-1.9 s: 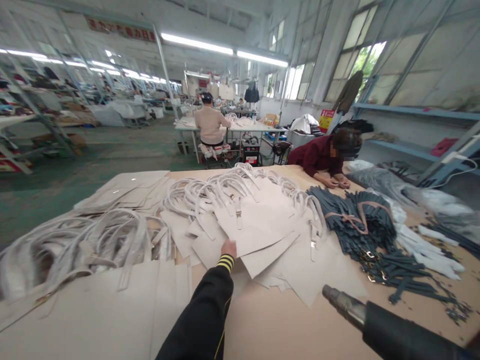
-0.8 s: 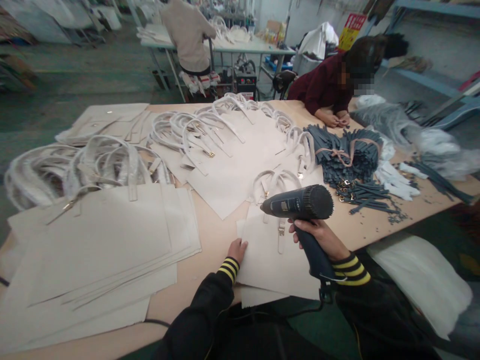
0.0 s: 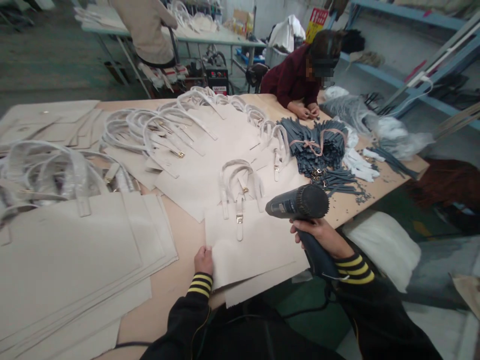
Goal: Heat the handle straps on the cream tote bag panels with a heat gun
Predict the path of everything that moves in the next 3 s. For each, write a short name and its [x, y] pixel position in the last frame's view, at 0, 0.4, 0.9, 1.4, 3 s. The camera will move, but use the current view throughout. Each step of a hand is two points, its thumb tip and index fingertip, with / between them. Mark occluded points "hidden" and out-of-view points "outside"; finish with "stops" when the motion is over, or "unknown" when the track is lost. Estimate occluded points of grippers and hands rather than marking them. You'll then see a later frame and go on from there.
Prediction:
dark blue heat gun: [304, 207] [305, 201] [332, 222] [272, 285] [251, 217]
cream bag panel with buckle strap: [249, 240] [249, 240] [250, 241] [252, 239] [10, 266]
left hand: [209, 247]/[210, 251] [206, 248]/[207, 250] [204, 257]/[207, 258] [204, 256]/[207, 258] unknown
right hand: [293, 220]/[292, 222] [294, 214]/[293, 217] [328, 240]/[326, 242] [278, 323]/[276, 330] [245, 236]/[243, 236]

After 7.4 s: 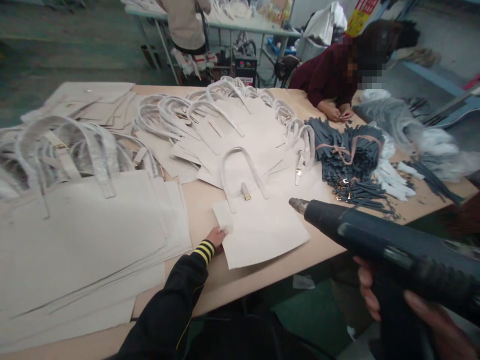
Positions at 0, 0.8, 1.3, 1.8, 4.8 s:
dark blue heat gun: [394, 258] [313, 216] [257, 204] [283, 254] [437, 275]
cream bag panel with handle: [261, 228] [261, 242] [248, 248] [115, 197] [115, 197]
left hand: [227, 233]/[229, 237] [225, 238]/[223, 243] [223, 240]/[225, 245] [219, 242]/[223, 243] [236, 229]/[238, 233]
right hand: [402, 281]/[364, 262] [306, 230]/[301, 229] [249, 221]/[248, 222] [275, 284]/[272, 286] [408, 267]/[362, 246]

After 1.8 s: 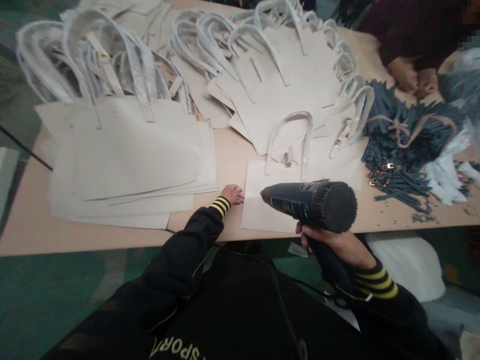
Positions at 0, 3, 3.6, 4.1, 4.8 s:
dark blue heat gun: [315, 207] outside [382, 196] [308, 163] [298, 243]
cream bag panel with handle: hidden [289, 174] [282, 205] [269, 207] [281, 199]
left hand: [240, 191]/[243, 193] [258, 183]/[258, 188] [248, 204]/[246, 203] [243, 204]/[244, 207] [234, 197]/[239, 203]
right hand: [302, 229]/[296, 231] [464, 246]/[402, 222] [364, 202]/[354, 201] [301, 180]/[293, 181] [300, 273]/[295, 277]

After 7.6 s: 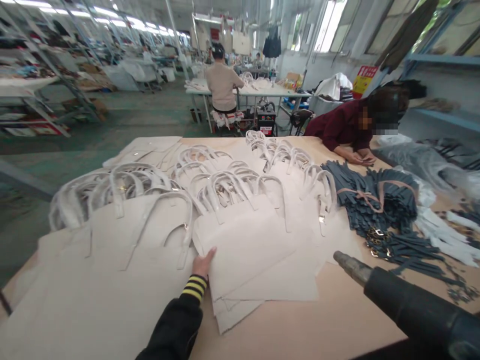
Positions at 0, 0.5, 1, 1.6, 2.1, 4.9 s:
dark blue heat gun: hidden hidden hidden [320, 238] [380, 253] [367, 285]
stack of cream bag panels: [255, 250] [289, 250] [301, 303] [293, 300] [273, 256] [273, 256]
cream bag panel with handle: [244, 240] [285, 239] [301, 287] [291, 280] [289, 276] [154, 261]
left hand: [219, 255]/[216, 255] [252, 240]/[254, 237] [252, 260]/[249, 251] [254, 272]/[250, 264] [247, 267]/[247, 268] [254, 276]/[253, 272]

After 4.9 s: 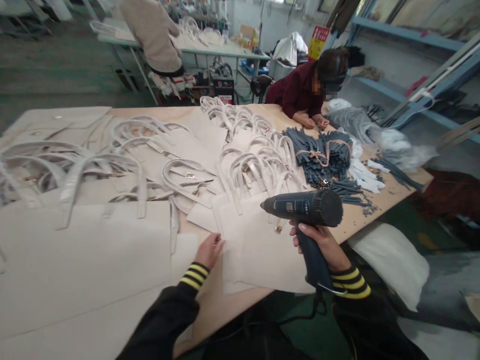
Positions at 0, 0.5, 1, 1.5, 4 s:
dark blue heat gun: [307, 212] [366, 245] [322, 221] [374, 239] [260, 208]
cream bag panel with gold clasp: [266, 250] [292, 248] [284, 256] [280, 249] [89, 256]
left hand: [227, 238]/[225, 235] [246, 225]/[246, 230] [239, 232]/[239, 237] [238, 230]/[236, 232] [188, 246]/[189, 242]
right hand: [299, 224]/[293, 224] [358, 260]/[347, 256] [318, 238]/[310, 237] [361, 251]/[354, 250] [254, 226]/[252, 225]

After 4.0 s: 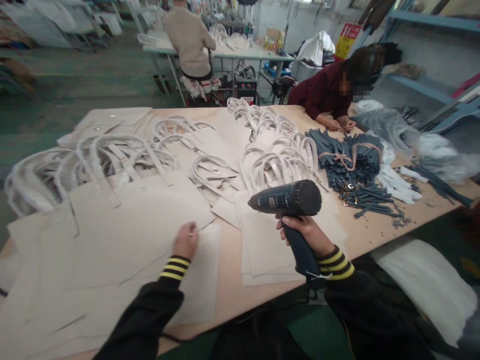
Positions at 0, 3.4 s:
dark blue heat gun: [289, 203] [317, 216]
left hand: [214, 234]/[215, 231] [238, 239]/[238, 234]
right hand: [283, 219]/[279, 218] [313, 237]/[301, 234]

